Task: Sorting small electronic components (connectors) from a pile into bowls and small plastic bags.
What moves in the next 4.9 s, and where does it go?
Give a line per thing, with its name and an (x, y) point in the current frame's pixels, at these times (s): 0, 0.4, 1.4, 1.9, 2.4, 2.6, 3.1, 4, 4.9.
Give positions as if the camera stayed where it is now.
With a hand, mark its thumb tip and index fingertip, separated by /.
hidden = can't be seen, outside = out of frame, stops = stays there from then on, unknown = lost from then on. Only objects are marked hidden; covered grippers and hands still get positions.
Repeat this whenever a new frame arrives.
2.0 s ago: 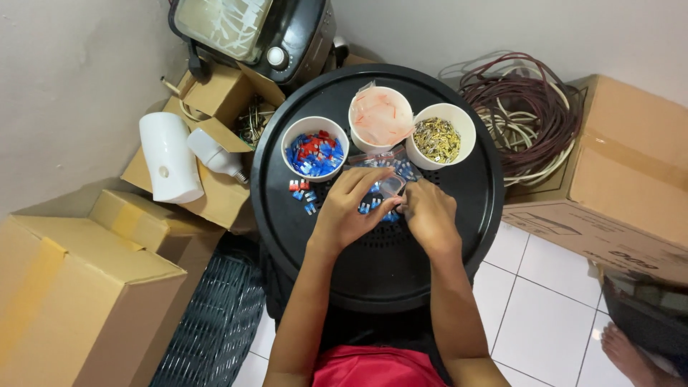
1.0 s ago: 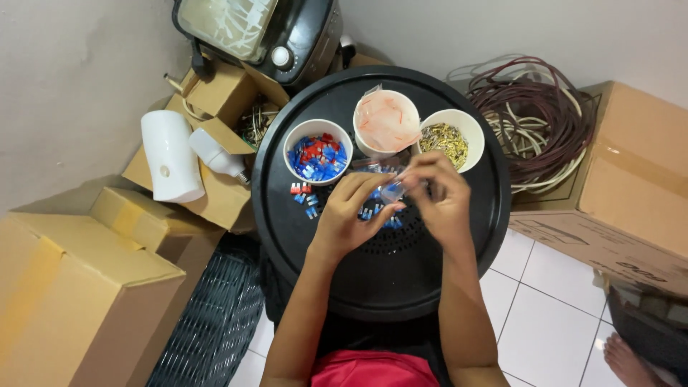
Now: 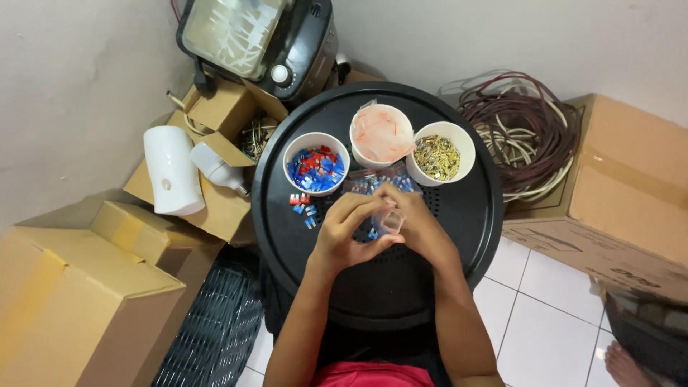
small clear zip bag: (390, 220) (391, 211) (390, 209) (383, 207) (384, 206) (382, 203) (380, 205) (389, 205) (383, 207)
blue blade fuse: hidden (417, 196) (396, 188) hidden hidden hidden hidden hidden hidden
left hand: (399, 233)/(391, 205) (402, 224)/(391, 197) (399, 218)/(391, 191) (394, 215)/(385, 188) (395, 212)/(387, 187) (394, 210)/(386, 184) (395, 211)/(384, 187) (397, 214)/(391, 187) (396, 217)/(383, 190)
right hand: (365, 223)/(372, 205) (424, 195)/(430, 194) (405, 176)/(396, 176) (386, 218)/(399, 220) (391, 214)/(390, 202) (414, 180)/(413, 178) (402, 188)/(403, 188) (405, 184)/(417, 184) (394, 238)/(400, 230)

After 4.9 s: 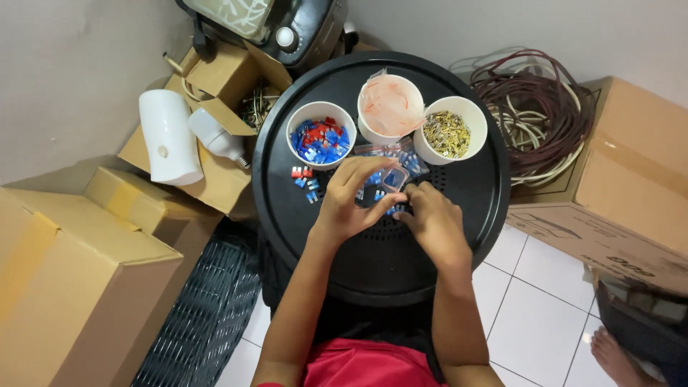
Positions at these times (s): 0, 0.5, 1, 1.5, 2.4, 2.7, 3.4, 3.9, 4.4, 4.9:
blue blade fuse: hidden hidden hidden hidden hidden hidden (428, 157) (404, 171) hidden hidden
left hand: (407, 191)/(395, 162) (408, 193)/(402, 163) (411, 192)/(405, 164) (408, 196)/(401, 167) (410, 195)/(407, 167) (410, 191)/(407, 164) (409, 190)/(405, 161) (410, 189)/(406, 160) (412, 193)/(405, 163) (410, 196)/(407, 169)
right hand: (400, 216)/(406, 207) (406, 189)/(411, 184) (410, 168)/(416, 160) (414, 155)/(403, 153) (398, 196)/(401, 201) (405, 198)/(404, 204) (435, 157)/(434, 148) (410, 166)/(408, 157) (422, 161)/(411, 163) (407, 207)/(401, 199)

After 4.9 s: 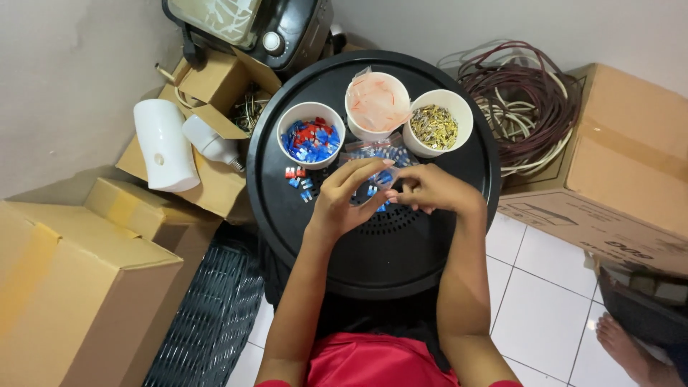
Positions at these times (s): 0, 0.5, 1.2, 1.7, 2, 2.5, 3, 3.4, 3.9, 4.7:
blue blade fuse: hidden hidden (404, 161) (389, 171) hidden hidden hidden hidden hidden hidden
right hand: (398, 200)/(392, 193) (388, 200)/(392, 197) (411, 157)/(404, 151) (396, 169)/(393, 160) (386, 163)/(383, 159) (370, 199)/(368, 191) (381, 201)/(372, 175) (381, 192)/(374, 178) (410, 161)/(401, 154) (384, 192)/(374, 173)

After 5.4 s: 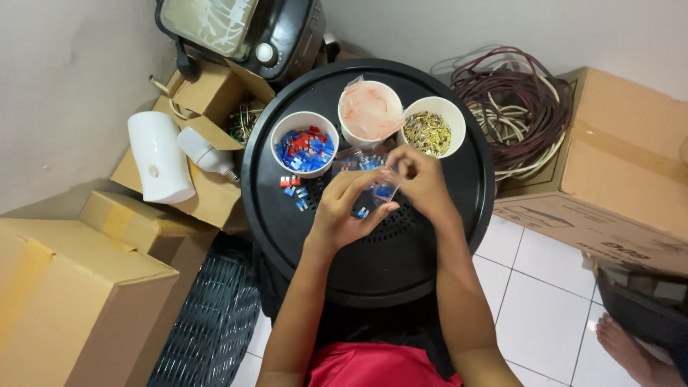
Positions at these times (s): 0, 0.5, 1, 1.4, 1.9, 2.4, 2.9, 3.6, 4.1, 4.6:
blue blade fuse: (362, 213) (362, 213) (362, 213) (362, 213) (365, 212) (383, 163) (391, 178) hidden hidden hidden
left hand: (397, 197)/(390, 173) (396, 199)/(388, 171) (395, 200)/(387, 172) (390, 201)/(382, 174) (391, 197)/(385, 172) (394, 199)/(387, 171) (394, 194)/(390, 165) (376, 187)/(382, 158) (377, 187)/(378, 181) (376, 184)/(378, 183)
right hand: (378, 174)/(388, 166) (393, 174)/(403, 171) (405, 176)/(400, 176) (362, 201)/(359, 192) (360, 219)/(366, 203) (383, 164)/(390, 155) (395, 177)/(399, 169) (394, 188)/(396, 165) (386, 189)/(387, 176) (382, 187)/(386, 184)

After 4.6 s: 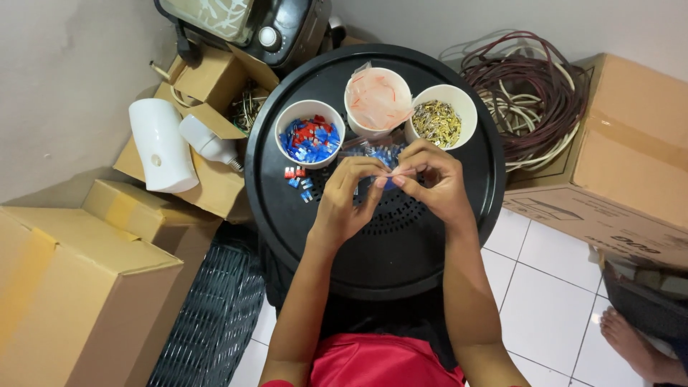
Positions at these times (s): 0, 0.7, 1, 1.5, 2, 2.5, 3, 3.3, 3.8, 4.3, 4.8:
small clear zip bag: (388, 182) (389, 190) (386, 188) (385, 186) (385, 187) (386, 186) (387, 184) (387, 184) (391, 189) (384, 203) (378, 207)
left hand: (386, 173)/(388, 172) (388, 180)/(386, 182) (386, 181)/(385, 182) (377, 178)/(377, 181) (382, 179)/(383, 180) (385, 180)/(387, 179) (378, 176)/(385, 173) (390, 181)/(388, 180) (383, 178)/(381, 181) (370, 180)/(365, 189) (381, 215)/(362, 203)
right hand: (392, 176)/(396, 172) (386, 186)/(391, 181) (386, 186)/(392, 183) (392, 181)/(395, 179) (390, 184)/(394, 179) (386, 180)/(394, 178) (391, 178)/(403, 179) (381, 186)/(394, 181) (396, 176)/(402, 184) (379, 205)/(376, 178) (392, 210)/(392, 184)

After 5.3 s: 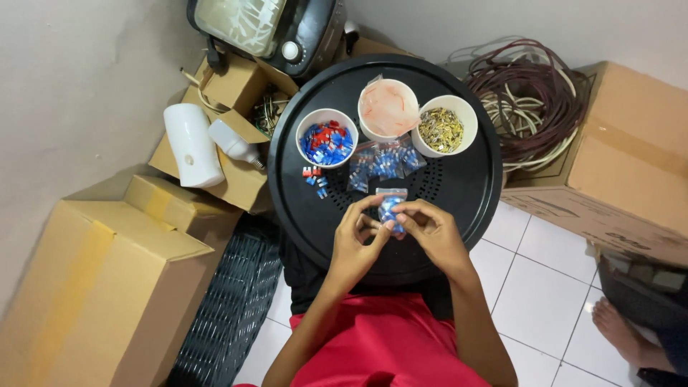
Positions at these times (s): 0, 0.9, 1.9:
small clear zip bag: (391, 210) (391, 200) (405, 137)
left hand: (391, 223)/(381, 198) (390, 210)/(383, 195) (409, 144)/(406, 129)
right hand: (391, 218)/(387, 209) (402, 212)/(402, 198) (420, 144)/(414, 130)

